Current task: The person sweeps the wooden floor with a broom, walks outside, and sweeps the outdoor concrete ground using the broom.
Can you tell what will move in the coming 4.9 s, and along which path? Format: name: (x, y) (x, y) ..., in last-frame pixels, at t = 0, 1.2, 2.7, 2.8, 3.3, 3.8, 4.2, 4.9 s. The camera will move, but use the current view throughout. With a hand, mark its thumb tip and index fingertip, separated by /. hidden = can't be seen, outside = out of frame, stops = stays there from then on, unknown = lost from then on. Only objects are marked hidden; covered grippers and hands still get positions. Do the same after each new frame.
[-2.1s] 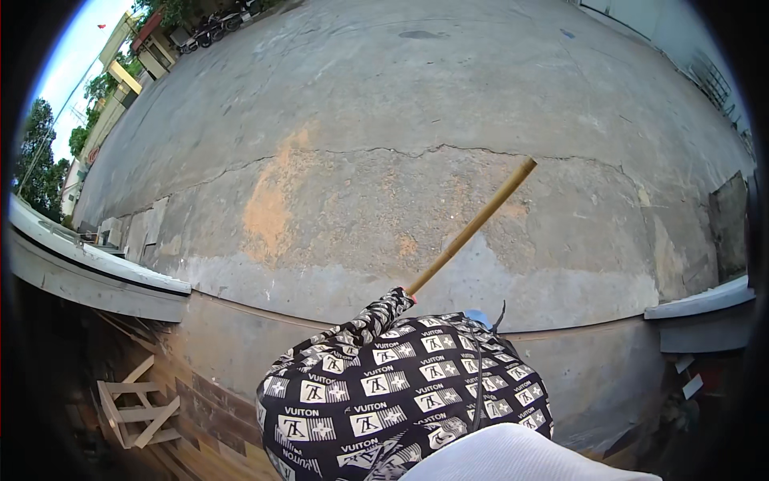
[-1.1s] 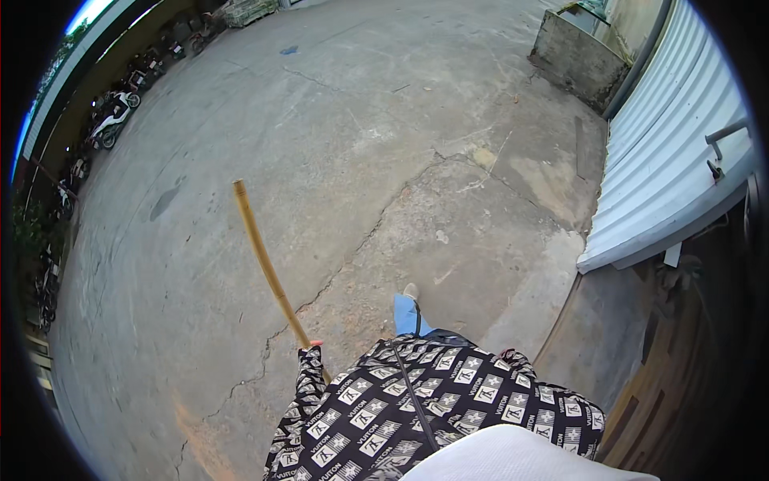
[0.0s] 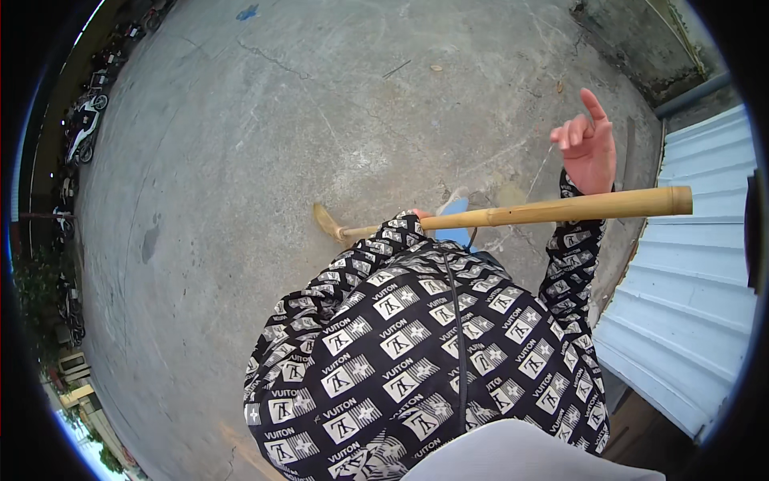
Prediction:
straw broom with bamboo handle: (463, 220) (413, 137) (435, 135) (444, 82) (275, 3) (289, 33) outside (315, 58)
left hand: (425, 219)/(432, 218) (434, 120)/(435, 114) (445, 158)/(457, 145) (440, 126)/(453, 112) (286, 36)/(282, 33) (301, 83)/(300, 81) outside (326, 99)/(328, 94)
right hand: (603, 124)/(578, 91) (627, 397)/(622, 355) (540, 187)/(553, 129) outside outside outside unknown

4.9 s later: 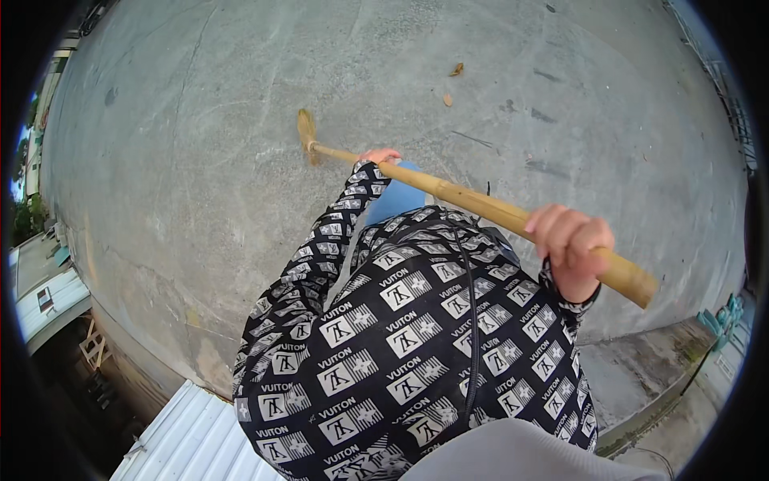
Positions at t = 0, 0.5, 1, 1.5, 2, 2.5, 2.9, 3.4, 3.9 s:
straw broom with bamboo handle: (415, 179) (450, 399) outside (324, 472) (343, 455) (432, 444) (435, 340) (403, 310) (473, 380)
left hand: (395, 168)/(399, 162) (461, 344)/(471, 344) (396, 464)/(403, 465) (312, 420)/(315, 420) (349, 413)/(354, 411) (451, 394)/(461, 396) (432, 280)/(434, 273) (384, 273)/(393, 266) (489, 343)/(497, 341)
right hand: (608, 287)/(583, 270) outside outside outside outside outside (476, 480)/(479, 464) (467, 376)/(459, 373) outside

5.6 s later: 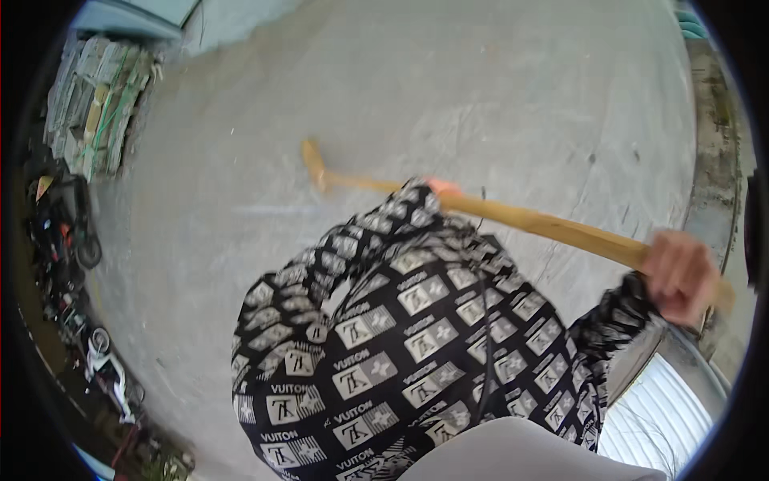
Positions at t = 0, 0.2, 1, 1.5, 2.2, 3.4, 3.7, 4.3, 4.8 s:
straw broom with bamboo handle: (471, 206) (408, 274) (181, 362) (172, 314) (193, 333) (224, 350) (234, 342) (287, 277) (296, 267)
left hand: (451, 216)/(461, 208) (406, 272)/(413, 260) (246, 311)/(249, 308) (232, 244)/(235, 246) (235, 261)/(237, 264) (300, 340)/(306, 341) (295, 329)/(302, 329) (253, 264)/(257, 260) (262, 255)/(267, 249)
right hand: (687, 300)/(676, 298) (577, 259)/(570, 287) unknown

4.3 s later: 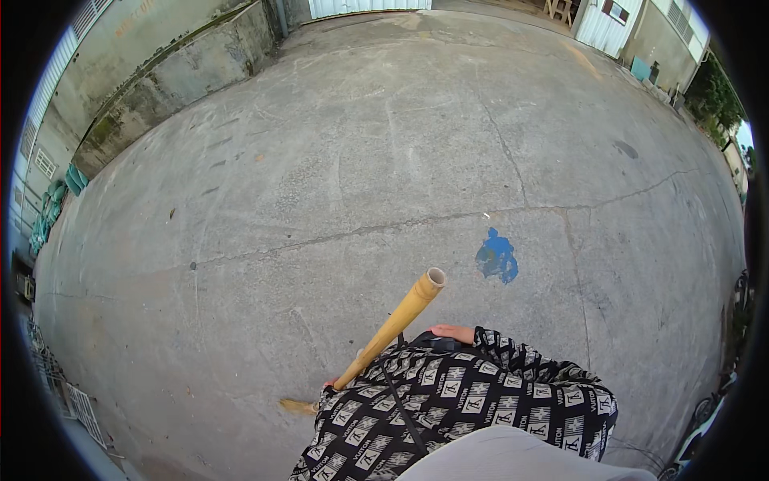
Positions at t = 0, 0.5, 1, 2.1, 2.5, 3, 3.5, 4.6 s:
straw broom with bamboo handle: (365, 356) (360, 345) (364, 376) (374, 408) (495, 429) (482, 431) (428, 398) (400, 378)
left hand: (342, 379)/(341, 375) (339, 369)/(338, 365) (388, 417)/(385, 412) (347, 374)/(343, 374) (465, 396)/(456, 396) (451, 391)/(443, 387) (421, 402)/(416, 402) (410, 388)/(404, 381)
right hand: (433, 328)/(425, 331) (427, 316)/(421, 318) (341, 364)/(299, 318) (502, 454)/(466, 442) (683, 298)/(652, 340) (706, 347)/(656, 377) (462, 226)/(455, 261) (380, 258)/(386, 289)

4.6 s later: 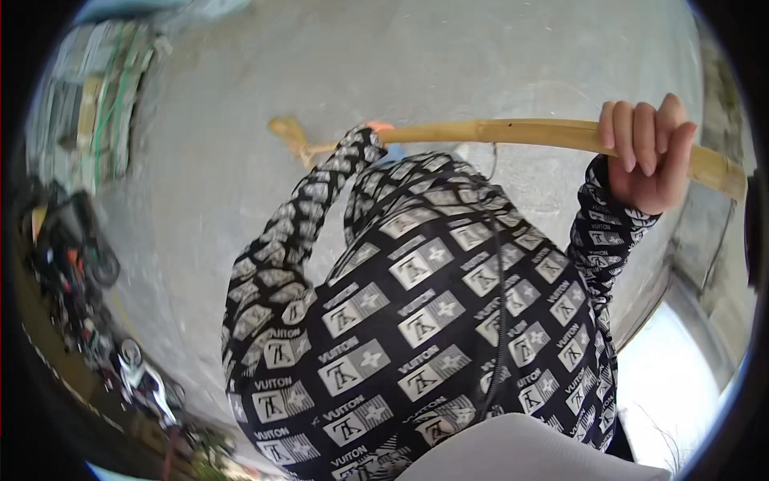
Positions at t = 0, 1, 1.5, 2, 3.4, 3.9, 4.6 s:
straw broom with bamboo handle: (421, 133) (373, 224) (434, 126) (598, 113) (224, 204) (503, 167) (396, 152)
left hand: (386, 144)/(392, 135) (365, 219)/(370, 213) (394, 92)/(393, 80) (558, 105)/(564, 97) (271, 179)/(272, 170) (496, 153)/(519, 133) (379, 159)/(382, 143)
right hand: (697, 130)/(667, 134) outside/(550, 395) (659, 429)/(676, 377) (654, 465)/(685, 419) (180, 320)/(189, 305) unknown

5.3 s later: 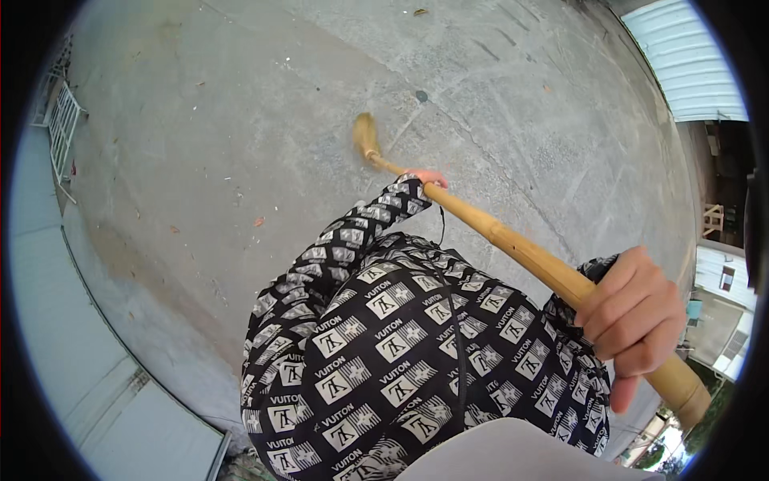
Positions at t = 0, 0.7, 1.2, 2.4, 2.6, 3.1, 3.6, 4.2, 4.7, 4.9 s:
straw broom with bamboo handle: (454, 206) (526, 162) (479, 251) (593, 249) (571, 229) (458, 251) (488, 245) (379, 363) (572, 372) (568, 379)
left hand: (435, 194)/(442, 186) (503, 164)/(517, 158) (475, 205)/(486, 202) (575, 201)/(585, 198) (555, 181)/(563, 178) (444, 218)/(433, 214) (496, 223)/(514, 211) (398, 324)/(400, 322) (563, 346)/(569, 339) (561, 346)/(570, 345)
right hand: (607, 411)/(619, 361) (684, 437)/(688, 404) outside outside (473, 462)/(535, 446) (671, 392)/(646, 389) unknown

